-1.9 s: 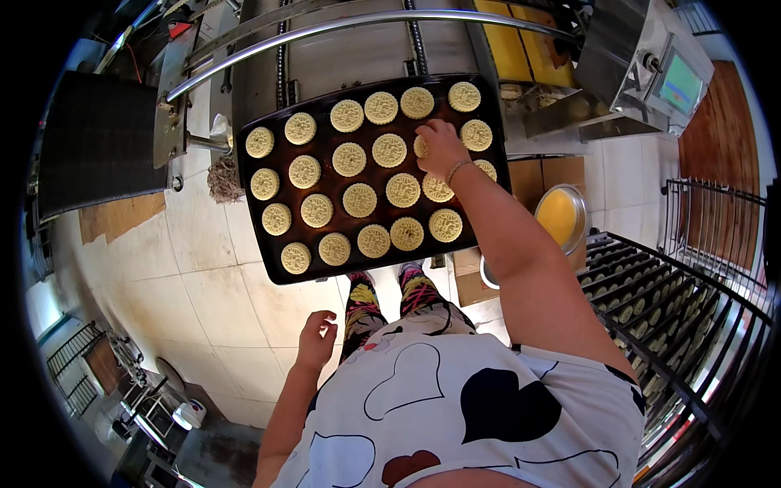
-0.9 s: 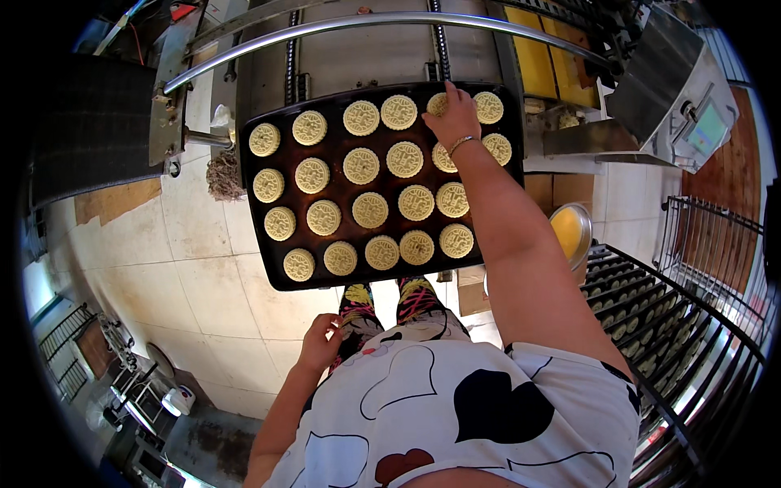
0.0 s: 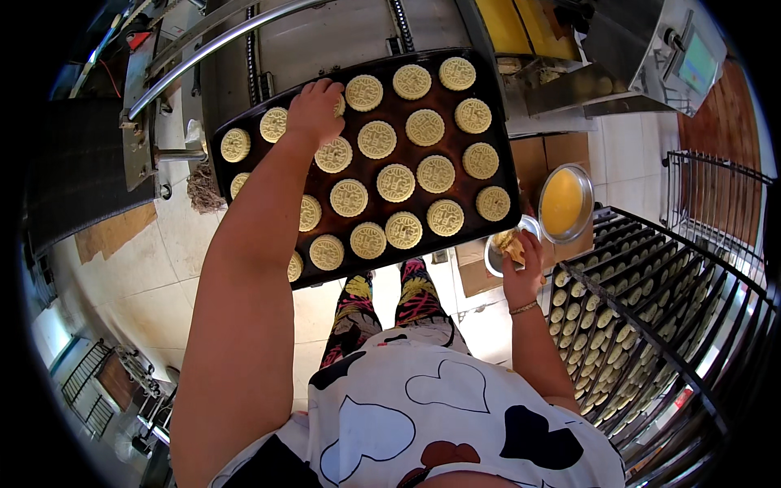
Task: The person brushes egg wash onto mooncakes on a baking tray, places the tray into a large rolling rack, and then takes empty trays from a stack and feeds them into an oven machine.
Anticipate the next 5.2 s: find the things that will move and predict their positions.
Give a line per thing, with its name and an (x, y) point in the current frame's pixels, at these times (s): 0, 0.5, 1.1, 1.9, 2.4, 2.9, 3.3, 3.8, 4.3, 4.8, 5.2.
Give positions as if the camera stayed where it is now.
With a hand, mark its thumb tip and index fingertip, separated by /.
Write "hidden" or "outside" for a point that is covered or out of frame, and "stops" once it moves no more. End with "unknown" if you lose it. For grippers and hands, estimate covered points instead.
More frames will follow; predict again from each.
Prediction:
black baking tray of mooncakes: (366, 165) (366, 165) (366, 165) (355, 141) (329, 157) (262, 195) (248, 197) (264, 206) (430, 169) stops
wooden pastry brush: (512, 250) (517, 235) (513, 228) (513, 228) (513, 228) (455, 203) (516, 147) (499, 172) (529, 203) (466, 124) (423, 124)
round patterned mooncake: (330, 105) (407, 108) stops
round patterned mooncake: (369, 240) (369, 240) (368, 206) (429, 238) stops
round patterned mooncake: (445, 217) (445, 217) (442, 186) (504, 228) stops
left hand: (335, 115)/(340, 85) (377, 194)/(376, 165) (380, 220)/(377, 189) (355, 234)/(355, 228) (340, 251)/(345, 249) (291, 282)/(296, 277) (279, 294)/(285, 288) (290, 303)/(294, 301) (366, 298)/(374, 309) (332, 328)/(332, 323) (330, 322)/(329, 318)
right hand: (508, 256)/(520, 234) (515, 241)/(526, 222) (435, 198)/(432, 168) (484, 204)/(497, 185) (525, 237)/(527, 236) (450, 193)/(451, 184) (503, 150)/(508, 140) (488, 174)/(500, 163) (518, 209)/(528, 188) (451, 130)/(465, 112) (407, 131)/(418, 108)

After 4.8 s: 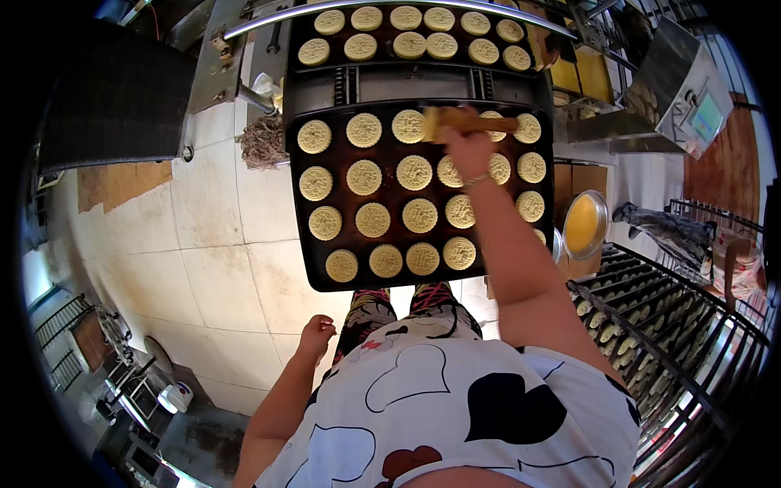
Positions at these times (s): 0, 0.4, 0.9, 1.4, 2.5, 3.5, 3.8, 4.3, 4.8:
wooden pastry brush: (464, 123) (420, 123) (506, 130) (531, 145) (608, 204) (584, 226) (461, 207) (406, 208) (507, 198)
left hand: (332, 329)/(332, 323) (330, 323)/(329, 318) (333, 321)/(331, 315) (335, 321)/(332, 314) (404, 305)/(399, 296) (384, 309)/(379, 301) (355, 324)/(348, 316) (332, 327)/(327, 319) (329, 331)/(324, 322)
right hand: (449, 129)/(463, 111) (405, 131)/(416, 108) (490, 127)/(494, 133) (518, 146)/(527, 133) (588, 202)/(595, 196) (564, 223)/(577, 208) (436, 206)/(451, 176) (385, 212)/(395, 183) (483, 196)/(493, 189)

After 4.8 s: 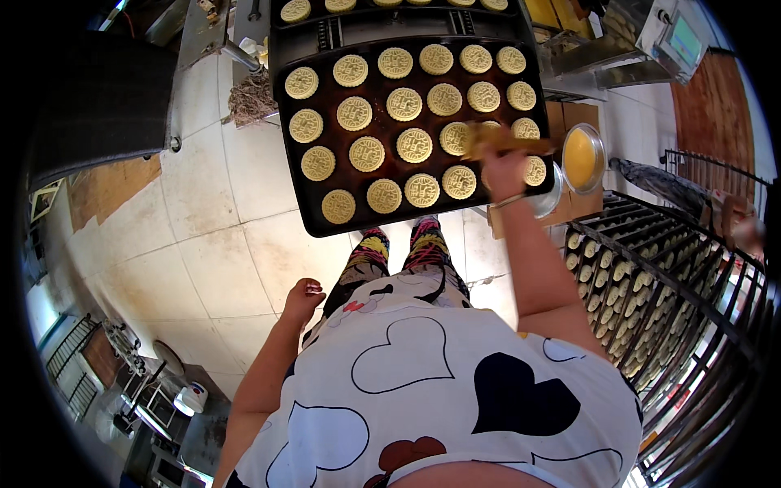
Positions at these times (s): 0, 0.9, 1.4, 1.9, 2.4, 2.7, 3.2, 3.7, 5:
black baking tray of mooncakes: (425, 122) (425, 122) (425, 122) (425, 122) (425, 122) (425, 122) (426, 121) (428, 171) (551, 284)
wooden pastry brush: (503, 144) (327, 210) (317, 196) (387, 184) (507, 122) (590, 188) (572, 200) (553, 212) (553, 212)
left hand: (324, 295)/(319, 287) (328, 291)/(323, 283) (327, 307)/(322, 302) (330, 293)/(324, 284) (346, 281)/(340, 271) (285, 254)/(284, 253) (271, 186)/(287, 185) (281, 212)/(296, 204) (549, 224)/(548, 209)
right hand: (480, 148)/(491, 142) (324, 218)/(320, 200) (320, 207)/(327, 195) (386, 182)/(398, 180) (503, 129)/(511, 110) (589, 184)/(587, 184) (559, 185)/(537, 185) (552, 210)/(537, 212) (526, 345)/(521, 332)

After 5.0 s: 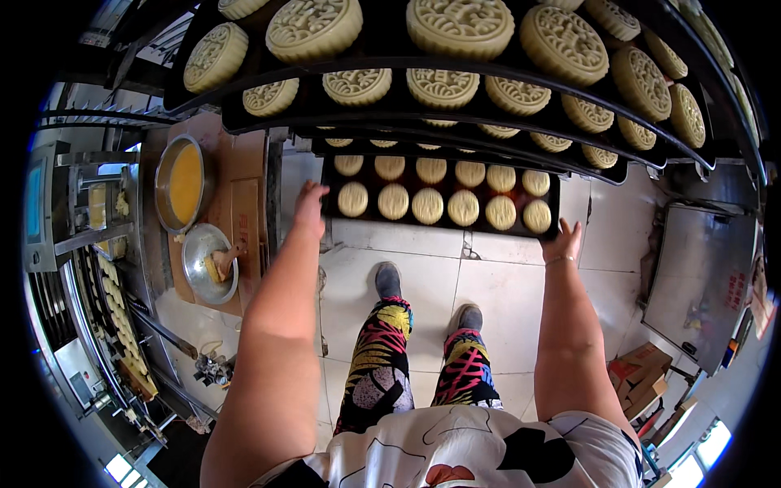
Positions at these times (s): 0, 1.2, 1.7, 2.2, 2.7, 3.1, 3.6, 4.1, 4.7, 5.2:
rolling rack loaded with mooncake trays: (451, 98) hidden hidden outside outside outside outside (388, 119) stops

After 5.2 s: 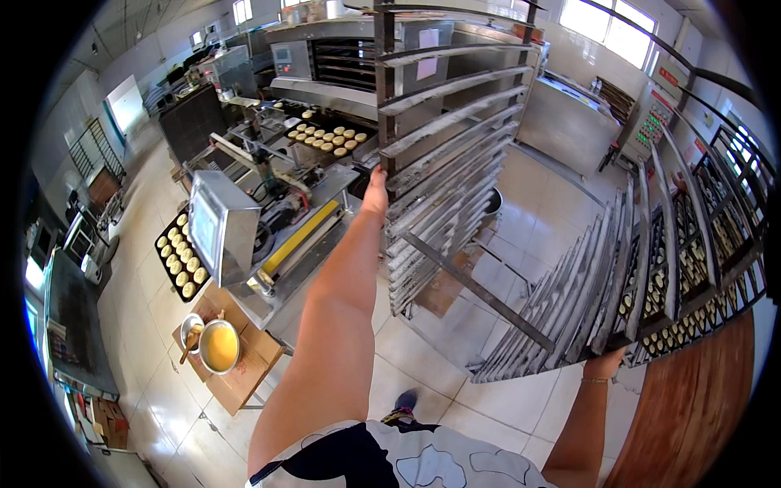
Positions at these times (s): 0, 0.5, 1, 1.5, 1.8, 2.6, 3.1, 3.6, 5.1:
empty metal rolling rack: (519, 220) (509, 290) (503, 386) outside outside outside outside outside outside
left hand: (384, 171)/(383, 166) (357, 294)/(350, 267) (327, 419)/(323, 389) (260, 476)/(256, 457) (232, 483)/(233, 466) (180, 471)/(184, 462) (174, 458)/(179, 453) (153, 432)/(163, 429) (159, 360)/(166, 357)
right hand: (626, 339)/(619, 325) (601, 447)/(597, 435) outside outside outside outside unknown

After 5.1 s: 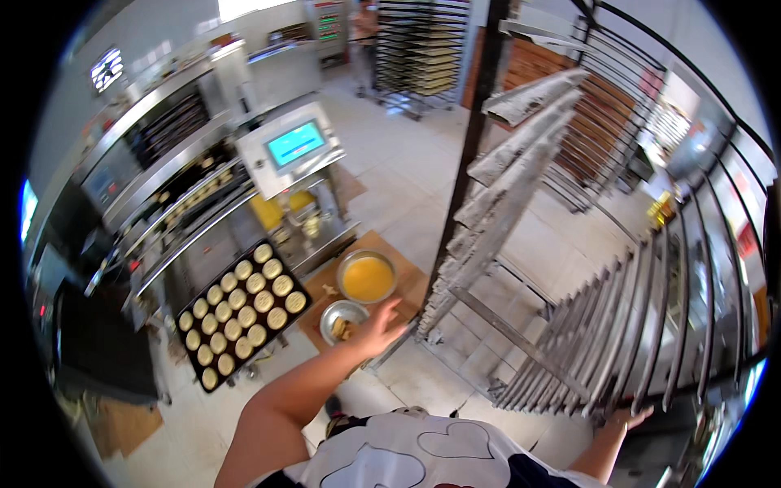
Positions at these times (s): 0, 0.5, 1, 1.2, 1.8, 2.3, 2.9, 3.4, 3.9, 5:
wooden pastry brush: (344, 329) (344, 329) (344, 329) (344, 329) (344, 329) (344, 329) (350, 320) (362, 317) (378, 270) (327, 274)
empty metal rolling rack: (567, 244) (577, 285) stops
left hand: (397, 329)/(392, 302) (270, 407)/(267, 395) (266, 408)/(265, 400) (264, 402)/(265, 398) (261, 377)/(260, 377) (265, 380)/(265, 383) (259, 361)/(250, 344) (259, 365)/(248, 351) (264, 398)/(265, 396) (260, 399)/(260, 400)
right hand: (647, 401)/(637, 395) (439, 422)/(441, 421) (362, 390)/(366, 388) (369, 376)/(372, 373) (395, 336)/(412, 320) (385, 344)/(398, 345) (357, 313)/(359, 309) (362, 320)/(365, 313) (376, 275)/(381, 268) (327, 282)/(337, 269)

